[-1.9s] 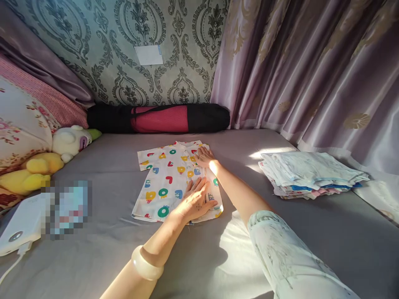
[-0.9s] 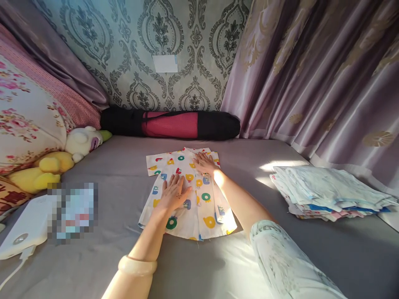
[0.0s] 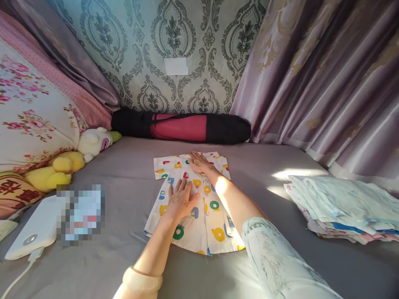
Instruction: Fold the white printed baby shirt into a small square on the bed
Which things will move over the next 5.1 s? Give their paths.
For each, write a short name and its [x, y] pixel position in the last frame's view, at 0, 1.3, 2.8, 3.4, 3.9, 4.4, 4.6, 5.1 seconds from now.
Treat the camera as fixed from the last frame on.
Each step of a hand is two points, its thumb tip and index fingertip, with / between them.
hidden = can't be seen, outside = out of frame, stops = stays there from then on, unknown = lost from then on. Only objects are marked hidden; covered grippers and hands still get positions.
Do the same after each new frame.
white baby shirt with colorful letter print: [196, 199] [196, 199] [193, 198] [191, 203] [203, 203] stops
left hand: [196, 193]/[191, 184] [189, 195]/[188, 186] [158, 189]/[159, 188] [166, 195]/[164, 196] [193, 192]/[188, 200] [195, 193]/[193, 178] [198, 194]/[192, 181] [197, 193]/[192, 183]
right hand: [188, 159]/[190, 154] [212, 165]/[216, 159] [155, 173]/[157, 167] [181, 159]/[180, 155] [202, 163]/[202, 155] [200, 162]/[199, 156] [191, 165]/[192, 156] [190, 165]/[192, 158]

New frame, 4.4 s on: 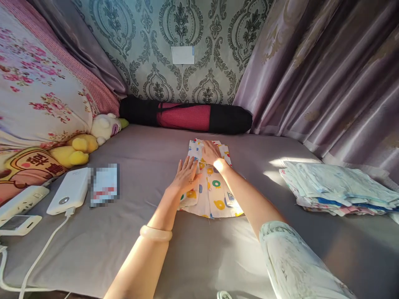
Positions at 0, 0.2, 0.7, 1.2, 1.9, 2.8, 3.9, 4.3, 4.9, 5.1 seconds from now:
right hand: [204, 148]/[202, 142] [195, 151]/[196, 143] [194, 150]/[196, 145] [187, 150]/[188, 145] [193, 146]/[195, 141] [204, 147]/[210, 144] [204, 152]/[207, 146] [198, 156]/[199, 150] [213, 159]/[214, 153] [222, 171]/[220, 168]

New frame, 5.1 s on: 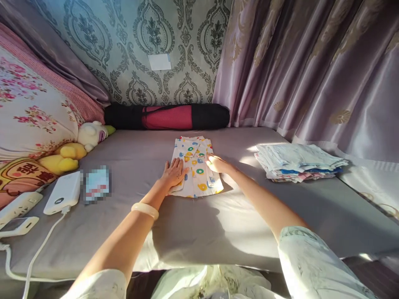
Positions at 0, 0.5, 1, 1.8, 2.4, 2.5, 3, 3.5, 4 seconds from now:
white baby shirt with colorful letter print: [195, 167] [195, 167] [194, 168] [194, 164] [193, 160] [193, 160] [193, 156] stops
left hand: [187, 169]/[183, 162] [187, 191]/[181, 189] [174, 192]/[180, 189] [174, 182]/[177, 181] [174, 171]/[170, 177] [173, 172]/[170, 175] [190, 177]/[192, 168] [189, 177]/[190, 168] [192, 174]/[191, 165]
right hand: [206, 161]/[204, 159] [207, 190]/[206, 186] [219, 192]/[211, 192] [219, 181]/[215, 185] [216, 167]/[215, 168] [216, 168]/[216, 167] [196, 179]/[192, 168] [196, 178]/[189, 170] [198, 174]/[193, 166]

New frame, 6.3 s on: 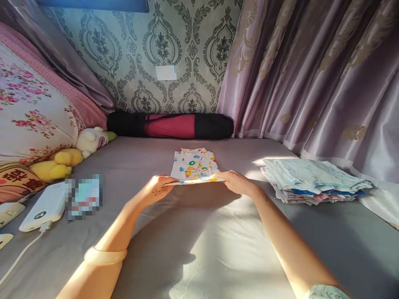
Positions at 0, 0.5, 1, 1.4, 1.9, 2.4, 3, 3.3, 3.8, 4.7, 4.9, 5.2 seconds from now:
white baby shirt with colorful letter print: [195, 168] [196, 188] [196, 181] stops
left hand: [173, 185]/[179, 184] [166, 204]/[162, 209] [177, 171]/[173, 175] [175, 167]/[175, 168] [175, 169]/[174, 169] [174, 166]/[171, 167] [193, 174]/[193, 166] [193, 175]/[194, 168] [193, 173]/[189, 166] [195, 184]/[192, 175] [194, 183]/[191, 174] [192, 177]/[186, 169]

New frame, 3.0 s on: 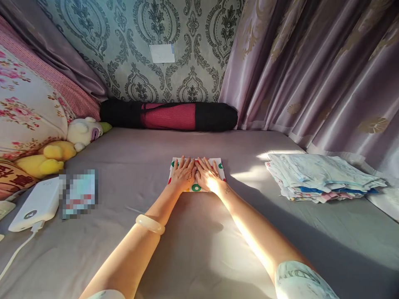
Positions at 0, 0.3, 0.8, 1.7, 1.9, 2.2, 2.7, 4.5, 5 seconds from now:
left hand: [194, 169]/[194, 160] [194, 169]/[194, 162] [194, 167]/[189, 160] [196, 179]/[193, 169] [195, 179]/[192, 169] [192, 172]/[187, 163] [185, 171]/[182, 163] [160, 165]/[165, 158] [157, 165]/[156, 158]
right hand: [198, 171]/[195, 161] [198, 171]/[194, 162] [201, 169]/[202, 160] [200, 179]/[198, 167] [200, 178]/[198, 167] [206, 173]/[206, 163] [208, 168]/[210, 159] [176, 167]/[179, 158] [168, 168]/[172, 160]

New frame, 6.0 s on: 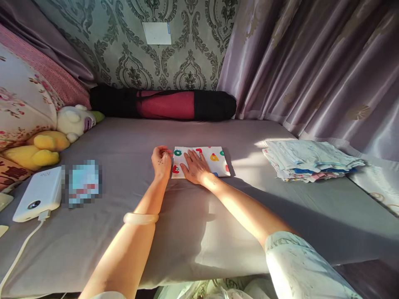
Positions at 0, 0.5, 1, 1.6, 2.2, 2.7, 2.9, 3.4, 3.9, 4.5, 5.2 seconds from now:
white baby shirt with colorful letter print: [200, 162] [200, 162] [200, 162] [200, 162] [200, 162] [200, 163] [199, 164] [199, 164] [201, 163] [202, 137] [201, 154]
left hand: [166, 155]/[167, 148] [176, 157]/[178, 151] [183, 160]/[186, 153] [185, 160]/[188, 155] [201, 170]/[195, 157] [189, 152]/[191, 151] [186, 153]/[187, 150] [186, 154]/[184, 151] [186, 152]/[182, 151] [181, 126]/[181, 127] [171, 167]/[185, 165]
right hand: [181, 164]/[184, 154] [193, 162]/[192, 153] [199, 157]/[202, 149] [208, 153]/[212, 146] [206, 157]/[209, 148] [212, 151]/[208, 152] [213, 153]/[211, 151] [213, 156]/[211, 151] [214, 155]/[212, 150] [220, 131]/[217, 129] [228, 162]/[216, 160]

